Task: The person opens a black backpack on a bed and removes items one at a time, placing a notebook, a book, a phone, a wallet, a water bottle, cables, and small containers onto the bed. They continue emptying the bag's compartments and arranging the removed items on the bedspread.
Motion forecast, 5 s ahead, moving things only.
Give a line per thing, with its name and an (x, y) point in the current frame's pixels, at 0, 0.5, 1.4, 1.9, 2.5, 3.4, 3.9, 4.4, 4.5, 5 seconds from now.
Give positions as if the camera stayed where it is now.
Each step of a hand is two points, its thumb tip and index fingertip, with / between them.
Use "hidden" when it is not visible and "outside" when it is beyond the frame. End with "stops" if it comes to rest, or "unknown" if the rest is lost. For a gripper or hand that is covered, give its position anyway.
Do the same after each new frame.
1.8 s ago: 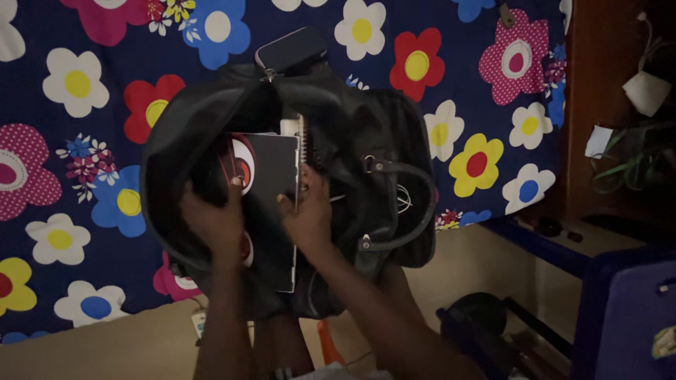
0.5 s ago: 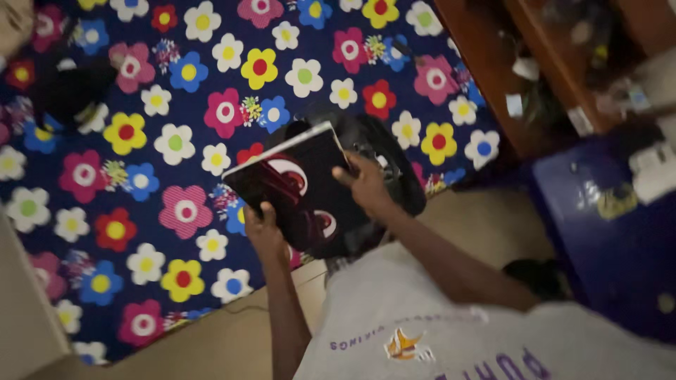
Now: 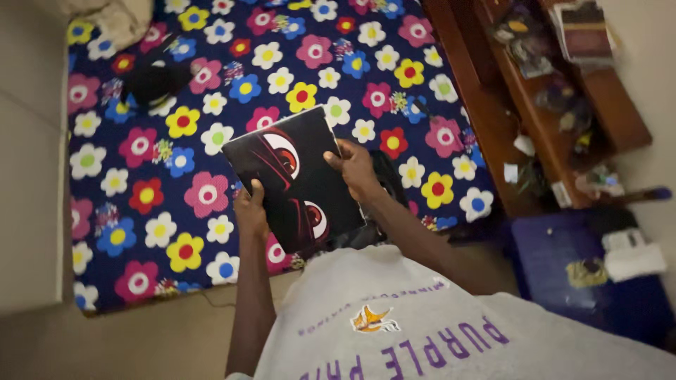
black laptop with red eyes design: (294, 179) (265, 224) (216, 245) (186, 221) (189, 188) (189, 182) (182, 197) stops
left hand: (256, 181)/(263, 173) (220, 244)/(230, 230) (195, 290)/(210, 267) (171, 255)/(185, 240) (179, 212)/(188, 208) (188, 193)/(189, 208) (210, 211)/(214, 208) (316, 212)/(316, 211) (317, 208)/(312, 205) (333, 188)/(321, 180)
right hand: (324, 156)/(322, 146) (285, 188)/(278, 176) (263, 233)/(259, 228) (226, 217)/(230, 215) (233, 189)/(235, 190) (233, 193)/(232, 194) (229, 198)/(227, 194) (317, 204)/(312, 205) (318, 205)/(318, 202) (341, 192)/(349, 185)

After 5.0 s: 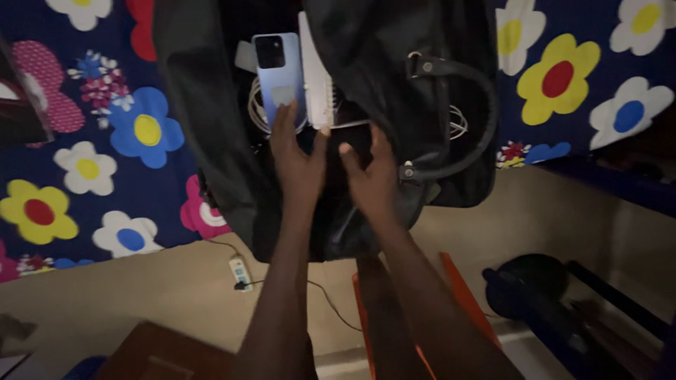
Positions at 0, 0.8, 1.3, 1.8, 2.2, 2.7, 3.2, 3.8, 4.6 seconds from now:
blue smartphone: (280, 80) (276, 89) (312, 86) (101, 162) (43, 106) (85, 91) (70, 86) (28, 99) (28, 99)
coiled white cable: (262, 108) (262, 108) (262, 108) (262, 108) (262, 108) (262, 108) (262, 108) (262, 108) (249, 114)
left hand: (323, 131)/(293, 106) (277, 102)/(256, 93) (298, 115)/(296, 111) (131, 210)/(106, 186) (42, 138)/(32, 139) (97, 130)/(63, 116) (77, 123)/(60, 108) (183, 167)/(194, 149) (238, 120)/(223, 105)
right hand: (341, 147)/(364, 121) (301, 134)/(308, 104) (283, 133)/(311, 93) (98, 194)/(102, 164) (38, 114)/(42, 98) (104, 118)/(95, 93) (86, 118)/(90, 99) (214, 163)/(216, 148) (238, 133)/(264, 97)

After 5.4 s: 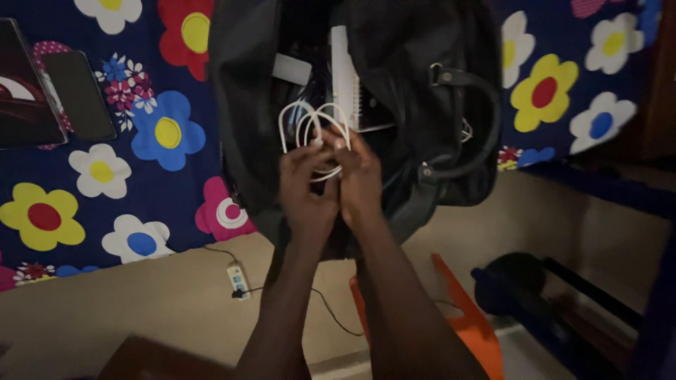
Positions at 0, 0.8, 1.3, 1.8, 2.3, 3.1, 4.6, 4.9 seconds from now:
coiled white cable: (314, 140) (88, 258) (97, 146) outside outside (38, 34) stops
yellow and grey spiral notebook: (354, 95) (354, 95) (354, 95) (354, 95) (354, 95) (354, 95) (289, 97) (305, 107)
left hand: (338, 171)/(329, 149) (13, 262)/(66, 224) (57, 157)/(87, 156) outside outside (81, 11)/outside (299, 101)/(267, 85) (292, 86)/(274, 87)
right hand: (339, 137)/(329, 122) (107, 256)/(96, 242) (102, 130)/(109, 130) outside outside outside (312, 127)/(324, 99) (315, 122)/(335, 101)

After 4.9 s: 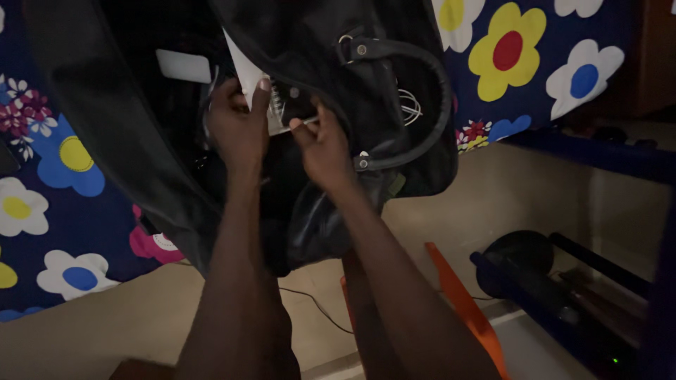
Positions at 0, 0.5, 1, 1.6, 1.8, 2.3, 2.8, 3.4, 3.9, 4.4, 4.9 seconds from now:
yellow and grey spiral notebook: (277, 103) (269, 86) (274, 71) (204, 122) (162, 161) (41, 222) outside outside outside stops
white router: (245, 69) (245, 69) (245, 69) (245, 69) (245, 69) (245, 69) (245, 69) (245, 69) (245, 69) (245, 69) (209, 109)
left hand: (260, 81)/(242, 84) (269, 105)/(245, 83) (285, 88)/(272, 77) (195, 180)/(204, 166) (170, 222)/(181, 201) (47, 263)/(74, 244) outside/(11, 275) outside outside/(2, 221) (95, 215)/(100, 206) (205, 127)/(189, 117)
right hand: (293, 119)/(313, 93) (289, 108)/(308, 84) (300, 99)/(321, 110) (286, 142)/(298, 123) (248, 186)/(255, 167) (130, 240)/(142, 216) (2, 243)/(6, 217) outside outside (87, 223)/(112, 192) (228, 128)/(248, 107)

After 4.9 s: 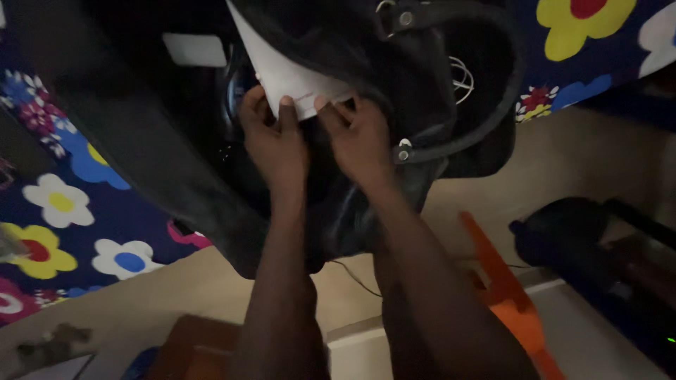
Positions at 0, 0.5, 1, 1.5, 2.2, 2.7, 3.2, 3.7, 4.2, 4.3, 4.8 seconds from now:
white router: (290, 74) (276, 85) (274, 80) (155, 326) outside outside outside outside outside outside outside
left hand: (283, 96)/(262, 85) (289, 104)/(255, 99) (269, 126)/(246, 119) outside outside unknown
right hand: (315, 96)/(332, 68) (305, 94)/(323, 106) (315, 116)/(348, 74) (217, 343)/(247, 268) outside unknown

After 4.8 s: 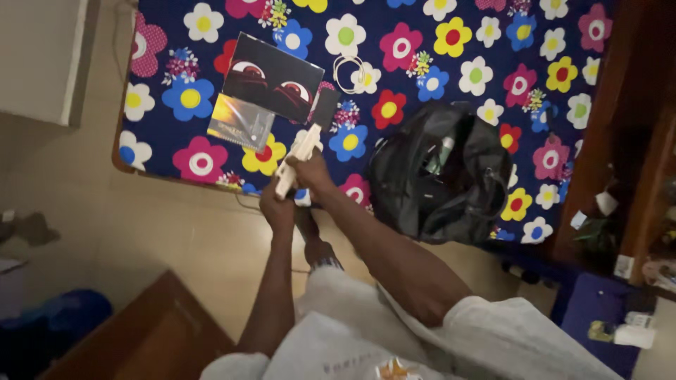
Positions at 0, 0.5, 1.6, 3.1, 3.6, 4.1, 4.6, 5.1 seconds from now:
white router: (299, 160) (282, 147) (290, 142) stops
left hand: (293, 187)/(278, 174) (288, 173)/(272, 157) (309, 171)/(291, 160) (475, 231)/(469, 221) (466, 229)/(464, 219) (474, 224)/(468, 209) (468, 194)/(460, 186) (458, 195)/(447, 189)
right hand: (289, 161)/(297, 149) (280, 155)/(295, 139) (312, 172)/(317, 157) (471, 219)/(461, 207) (470, 223)/(465, 211) (462, 208)/(459, 200) (449, 180)/(449, 173) (432, 160)/(429, 162)

